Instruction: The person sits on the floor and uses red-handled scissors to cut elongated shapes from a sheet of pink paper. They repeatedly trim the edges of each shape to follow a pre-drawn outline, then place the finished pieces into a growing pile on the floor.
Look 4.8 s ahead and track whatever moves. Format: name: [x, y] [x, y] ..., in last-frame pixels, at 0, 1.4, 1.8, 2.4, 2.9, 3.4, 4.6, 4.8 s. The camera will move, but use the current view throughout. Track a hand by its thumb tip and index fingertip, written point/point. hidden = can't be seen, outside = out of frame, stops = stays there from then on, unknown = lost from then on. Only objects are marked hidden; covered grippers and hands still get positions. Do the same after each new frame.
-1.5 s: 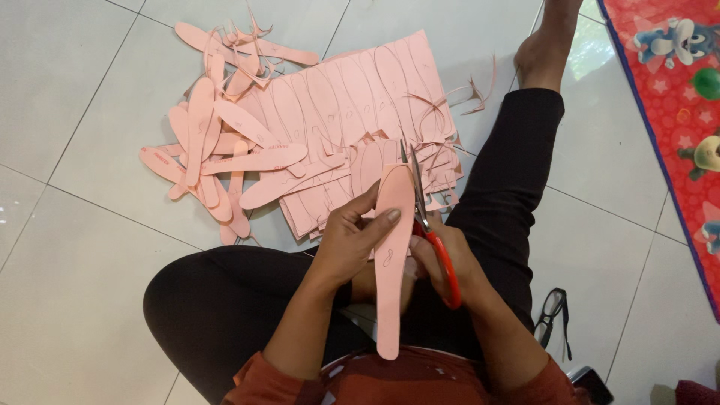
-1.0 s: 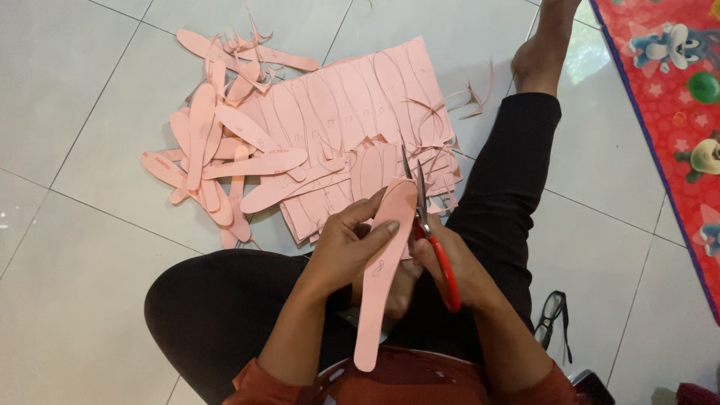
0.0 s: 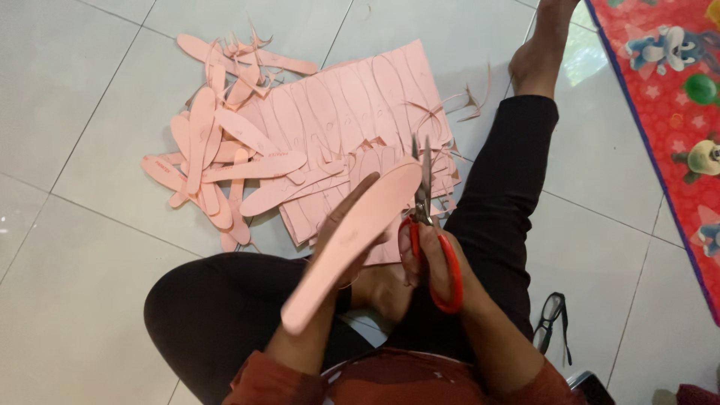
red-handled scissors: [426, 223] [418, 230] [408, 237] [411, 237] [408, 240] [408, 241] [410, 236] [409, 232]
pink elongated paper cutout: [356, 240] [313, 204] [295, 193] [300, 179] [298, 165] [300, 154] [320, 143] [321, 144]
left hand: [378, 222]/[387, 198] [366, 195]/[358, 171] [378, 197]/[356, 169] [389, 203]/[375, 179] [383, 206]/[368, 170] [370, 198]/[351, 166] [374, 191]/[357, 166] [373, 191]/[357, 166]
right hand: [428, 226]/[404, 253] [415, 237]/[401, 248] [403, 247]/[402, 261] [403, 247]/[397, 250] [402, 252]/[406, 258] [402, 252]/[411, 265] [405, 245]/[411, 263] [403, 240]/[411, 259]

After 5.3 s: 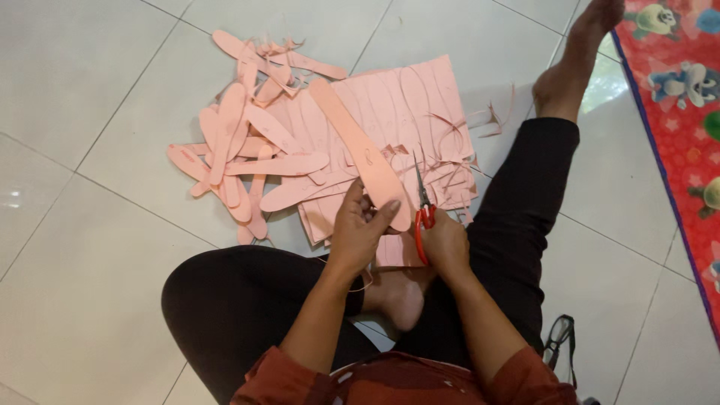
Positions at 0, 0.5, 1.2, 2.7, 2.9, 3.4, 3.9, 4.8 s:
red-handled scissors: [425, 207] [454, 191] [462, 198] [403, 252] [422, 265] [404, 257] [405, 252] [411, 257]
pink elongated paper cutout: [363, 151] [348, 151] [301, 153] [287, 155] stops
pink paper sheet with two outlines: [405, 202] [405, 178] [408, 173] [356, 122] [415, 145] [307, 105] [359, 113] [359, 111]
left hand: [396, 201]/[384, 171] [380, 196]/[362, 165] [364, 188]/[303, 161] [366, 184]/[341, 150] [393, 210]/[372, 163] [343, 181]/[311, 151] [370, 193]/[349, 160] [377, 197]/[351, 163]
right hand: [412, 213]/[430, 219] [414, 199]/[432, 198] [423, 199]/[441, 200] [390, 267]/[381, 249] [398, 260]/[401, 243] [395, 289]/[391, 257] [396, 275]/[391, 257] [403, 270]/[406, 277]

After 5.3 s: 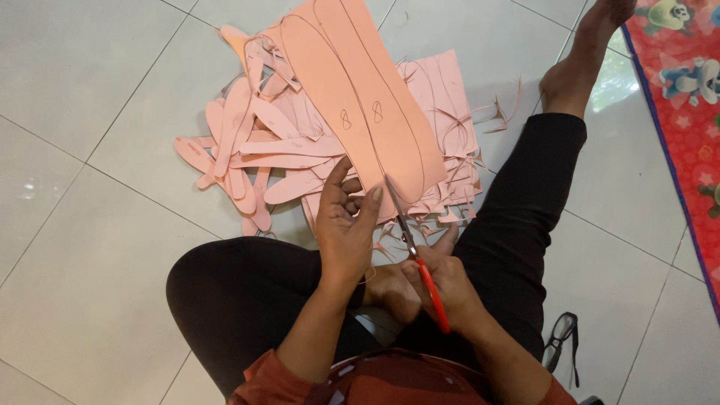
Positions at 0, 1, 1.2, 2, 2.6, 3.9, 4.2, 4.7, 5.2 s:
red-handled scissors: [414, 252] [419, 250] [419, 248] [418, 246] [419, 246] [415, 244] [416, 246] [416, 246] [423, 240]
pink paper sheet with two outlines: [361, 105] [378, 113] [380, 113] [385, 128] [385, 128] [384, 141] [385, 141] [375, 149] [397, 164]
left hand: [379, 191]/[352, 157] [387, 199]/[372, 172] [386, 196]/[373, 171] [389, 198]/[380, 182] [389, 198]/[383, 181] [385, 194]/[377, 178] [385, 193]/[376, 176] [370, 180]/[363, 170] [392, 196]/[388, 186]
right hand: [403, 263]/[416, 275] [408, 259]/[414, 267] [411, 259]/[413, 268] [413, 259]/[403, 261] [408, 251]/[408, 263] [402, 255]/[396, 256] [406, 257]/[399, 250] [413, 264]/[407, 274] [421, 251]/[404, 245]

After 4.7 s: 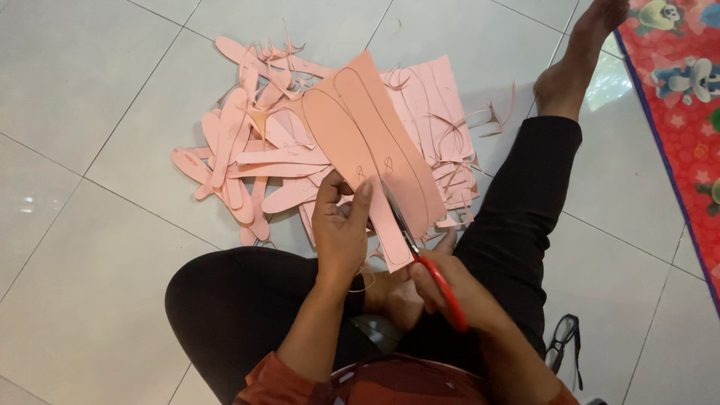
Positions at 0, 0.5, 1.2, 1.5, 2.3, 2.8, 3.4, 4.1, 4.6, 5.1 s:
pink paper sheet with two outlines: [371, 155] [394, 169] [398, 168] [398, 171] [418, 183] [421, 183] [419, 182] [431, 190] [428, 189] [430, 195]
pink elongated paper cutout with squared end: hidden hidden hidden hidden [399, 227] [402, 230] [396, 222] [400, 247] [395, 247] [397, 268]
left hand: [367, 186]/[360, 176] [390, 202]/[386, 192] [393, 204]/[388, 192] [386, 192]/[382, 192] [396, 203]/[396, 194] [397, 202]/[398, 195] [386, 196]/[392, 191] [400, 204]/[402, 208] stops
right hand: [412, 269]/[408, 279] [421, 256]/[403, 250] [416, 253]/[417, 278] [416, 255]/[419, 277] [420, 252]/[409, 262] [419, 255]/[414, 268] [422, 256]/[419, 273] [418, 253]/[415, 272] [420, 255]/[421, 281] [416, 255]/[410, 264]

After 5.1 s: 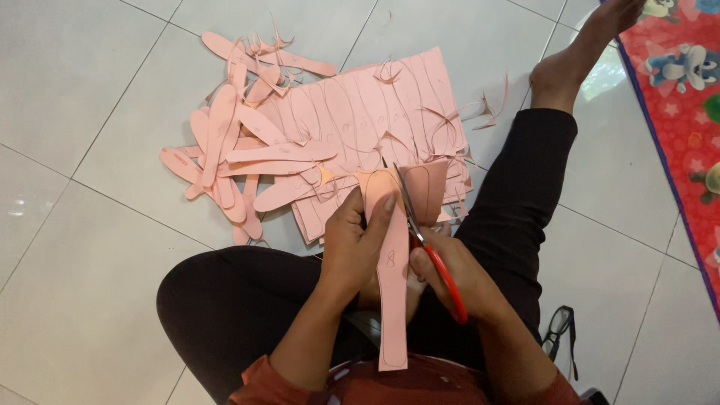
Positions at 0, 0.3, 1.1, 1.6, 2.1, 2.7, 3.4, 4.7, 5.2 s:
red-handled scissors: [422, 242] [424, 245] [426, 238] [429, 243] [437, 226] [438, 216] [435, 218] [426, 235] [411, 233]
pink paper sheet with two outlines: [425, 189] [430, 193] [436, 201] [439, 213] [451, 192] [452, 198] [450, 202] hidden hidden
pink elongated paper cutout with squared end: [393, 263] [394, 266] [387, 276] [378, 282] [371, 251] [364, 242] [356, 238] [316, 192] [310, 193]
left hand: [391, 199]/[395, 202] [394, 200]/[398, 207] [400, 213]/[401, 217] [402, 218]/[404, 221] [367, 207]/[389, 199] [395, 220]/[413, 217] [387, 216]/[406, 209] [354, 190]/[365, 183] [388, 194]/[397, 204]
right hand: [411, 249]/[406, 259] [416, 248]/[411, 268] [422, 251]/[407, 245] [423, 254]/[419, 270] [440, 230]/[421, 258] [434, 227]/[407, 224] [432, 225]/[411, 237] [421, 244]/[414, 264] [406, 246]/[386, 241]

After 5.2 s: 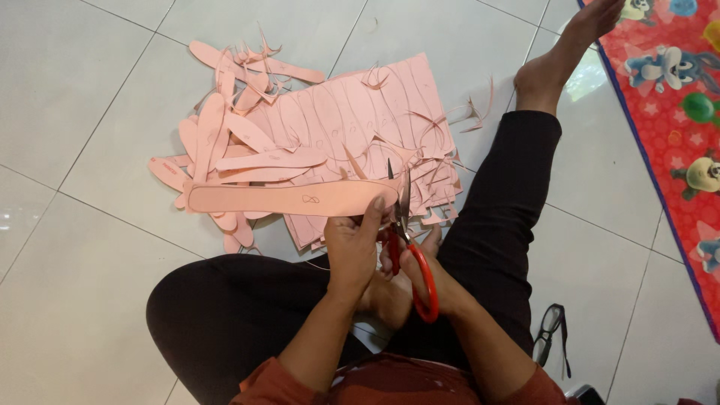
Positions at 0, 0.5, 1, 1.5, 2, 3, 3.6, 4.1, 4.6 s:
red-handled scissors: [404, 236] [407, 236] [407, 241] [405, 247] [406, 254] [411, 246] stops
pink elongated paper cutout with squared end: [302, 199] [297, 193] [294, 179] [294, 165] [294, 162] [338, 150] [334, 149] [362, 164] [360, 162]
left hand: [379, 198]/[389, 207] [379, 200]/[387, 205] [374, 204]/[380, 207] [364, 205]/[367, 202] [358, 208]/[361, 204] [383, 209]/[376, 199] [372, 202]/[372, 199] [381, 210]/[379, 195] [381, 209]/[379, 195]
right hand: [399, 249]/[379, 245] [410, 247]/[389, 258] [404, 254]/[404, 270] [405, 260]/[419, 282] [403, 263]/[419, 281] [405, 258]/[406, 270] [403, 253]/[413, 273] [405, 262]/[401, 258] [404, 259]/[403, 264]

